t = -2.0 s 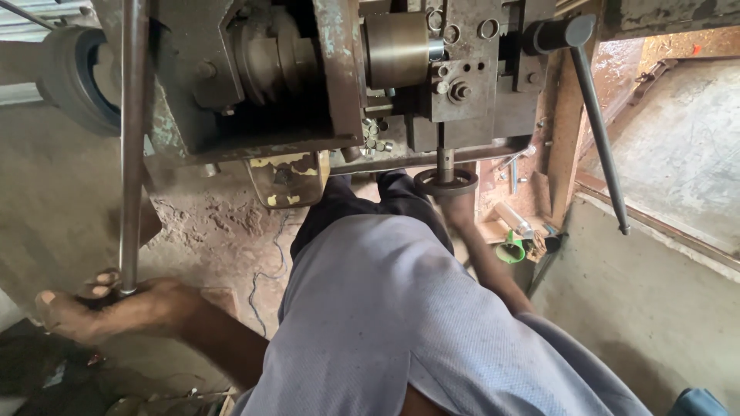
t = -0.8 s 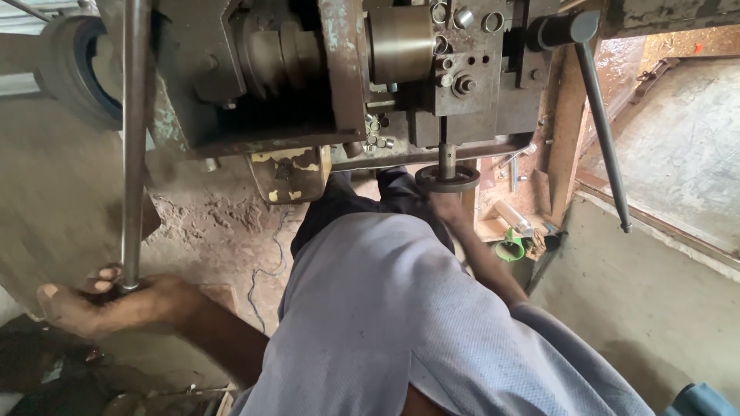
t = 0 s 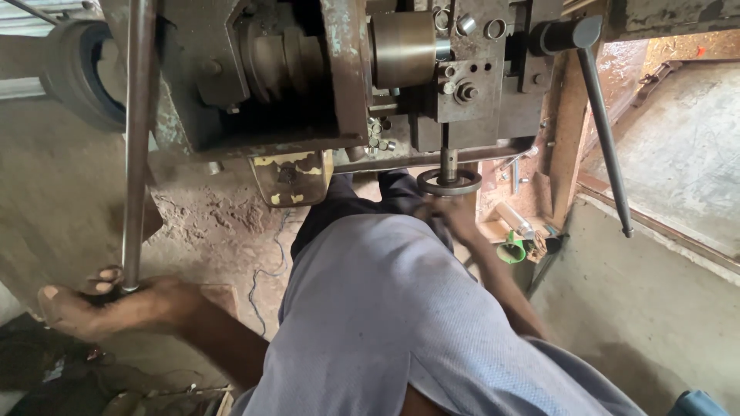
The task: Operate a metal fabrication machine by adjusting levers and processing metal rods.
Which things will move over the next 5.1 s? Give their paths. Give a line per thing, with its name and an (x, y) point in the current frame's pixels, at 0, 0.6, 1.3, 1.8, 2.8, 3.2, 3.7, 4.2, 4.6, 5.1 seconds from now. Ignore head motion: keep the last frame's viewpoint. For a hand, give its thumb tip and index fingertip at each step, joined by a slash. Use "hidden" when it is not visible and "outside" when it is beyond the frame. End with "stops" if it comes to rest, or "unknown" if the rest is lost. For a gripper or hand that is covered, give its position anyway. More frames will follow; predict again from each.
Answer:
left hand: (119, 282)/(61, 296) (104, 281)/(61, 295) (120, 278)/(66, 299) (113, 271)/(68, 300) (105, 282)/(61, 292) (108, 282)/(63, 291) (122, 281)/(63, 295) (119, 275)/(85, 298) (118, 282)/(63, 298) (107, 291)/(66, 293)
right hand: (435, 201)/(431, 195) (497, 177)/(466, 184) (444, 187)/(439, 197) (421, 197)/(421, 198) (477, 183)/(459, 194) (499, 171)/(466, 181) (420, 186)/(428, 184) (432, 194)/(429, 186) (448, 201)/(442, 203) (486, 181)/(462, 194)

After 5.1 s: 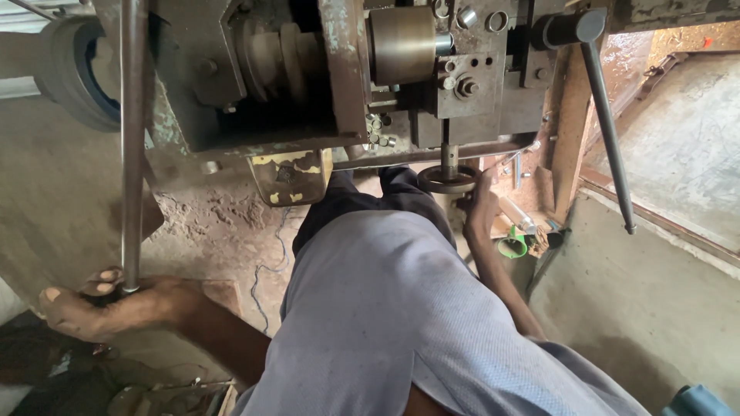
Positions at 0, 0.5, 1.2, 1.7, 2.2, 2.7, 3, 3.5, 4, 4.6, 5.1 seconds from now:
left hand: (103, 290)/(62, 293) (104, 286)/(64, 298) (105, 280)/(67, 300) (106, 276)/(63, 297) (107, 280)/(66, 300) (103, 294)/(65, 297) (109, 279)/(67, 300) (120, 279)/(84, 303) (110, 288)/(63, 295) (110, 311)/(66, 296) (103, 282)/(66, 297)
right hand: (485, 176)/(461, 190) (502, 168)/(466, 180) (429, 197)/(427, 203) (439, 200)/(435, 199) (477, 179)/(455, 187) (501, 170)/(465, 183) (431, 184)/(425, 197) (421, 186)/(426, 190) (459, 194)/(453, 191) (496, 173)/(465, 174) (493, 175)/(465, 190)

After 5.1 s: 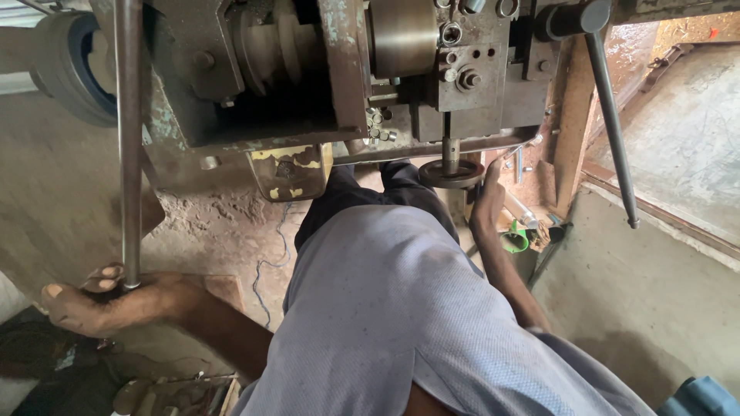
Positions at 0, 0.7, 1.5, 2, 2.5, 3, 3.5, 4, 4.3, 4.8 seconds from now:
left hand: (99, 275)/(61, 290) (109, 271)/(71, 288) (123, 276)/(62, 296) (108, 280)/(65, 288) (105, 274)/(67, 295) (109, 275)/(72, 297) (109, 275)/(66, 291) (104, 284)/(62, 297) stops
right hand: (495, 168)/(466, 182) (425, 178)/(427, 179) (442, 182)/(437, 185) (508, 162)/(475, 180) (424, 179)/(428, 176) (424, 184)/(428, 184) (459, 193)/(453, 191) (493, 172)/(463, 182) (504, 165)/(471, 184) (444, 178)/(440, 193)

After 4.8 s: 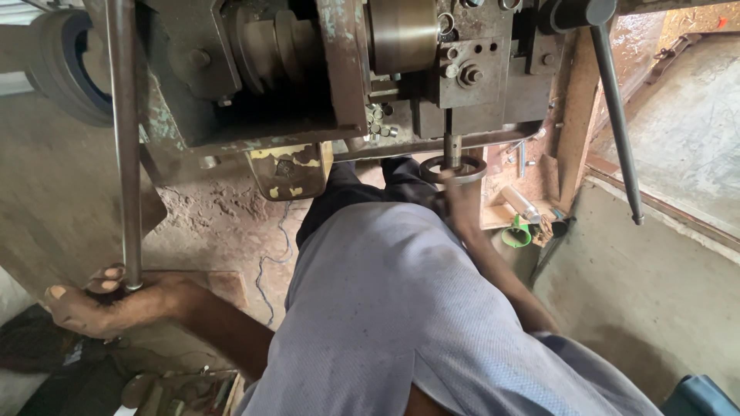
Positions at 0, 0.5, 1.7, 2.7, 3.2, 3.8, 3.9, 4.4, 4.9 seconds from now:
right hand: (445, 173)/(441, 188) (434, 188)/(432, 183) (504, 161)/(468, 167) (467, 191)/(455, 191) (427, 181)/(424, 178) (473, 176)/(455, 183) (496, 168)/(464, 177) (506, 160)/(471, 181) (457, 180)/(452, 181)

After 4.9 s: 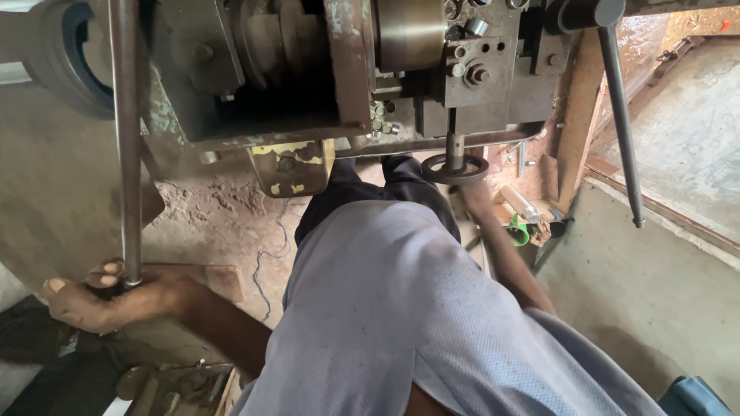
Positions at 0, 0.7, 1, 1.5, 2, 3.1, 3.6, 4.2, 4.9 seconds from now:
long steel lever: (127, 139) (129, 138) (128, 138) (131, 143) (134, 144) (128, 141) (128, 143) (126, 140) (116, 124)
left hand: (106, 274)/(70, 286) (104, 272)/(66, 289) (96, 276)/(61, 283) (103, 274)/(69, 289) (106, 273)/(68, 290) (112, 265)/(67, 291) (114, 290)/(68, 294) (100, 280)/(63, 287) (102, 270)/(64, 291)
right hand: (459, 178)/(454, 180) (422, 183)/(423, 185) (445, 175)/(443, 169) (511, 162)/(472, 173) (499, 164)/(471, 175) (443, 188)/(438, 184) (482, 173)/(461, 174) (511, 162)/(476, 182) (432, 190)/(430, 193)

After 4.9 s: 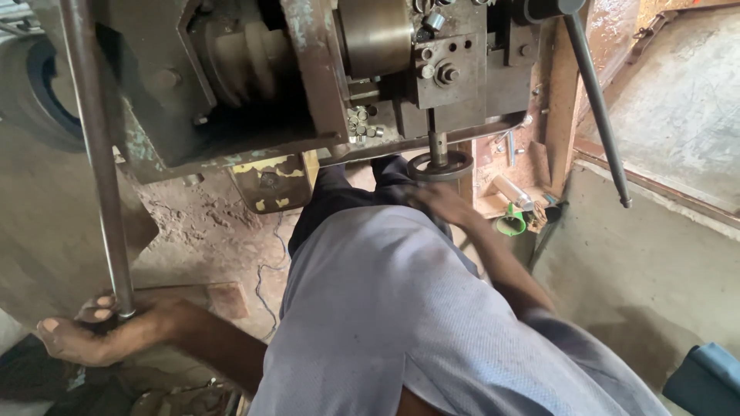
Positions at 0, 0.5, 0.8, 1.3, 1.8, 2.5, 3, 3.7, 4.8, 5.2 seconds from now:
long steel lever: (99, 155) (112, 157) (111, 166) (118, 167) (122, 171) (129, 171) (121, 173) (120, 174) (113, 171) (115, 170)
left hand: (97, 301)/(60, 325) (99, 297)/(58, 325) (97, 304)/(62, 324) (101, 303)/(67, 322) (107, 302)/(72, 329) (113, 302)/(81, 331) (101, 303)/(67, 329) (107, 305)/(72, 335) (103, 300)/(70, 333) (95, 301)/(59, 322)
right hand: (423, 190)/(422, 193) (434, 187)/(429, 191) (426, 184)/(426, 171) (498, 154)/(463, 165) (429, 173)/(433, 166) (437, 174)/(425, 172) (428, 183)/(429, 175) (498, 153)/(466, 169) (420, 178)/(415, 175) (432, 175)/(429, 173)

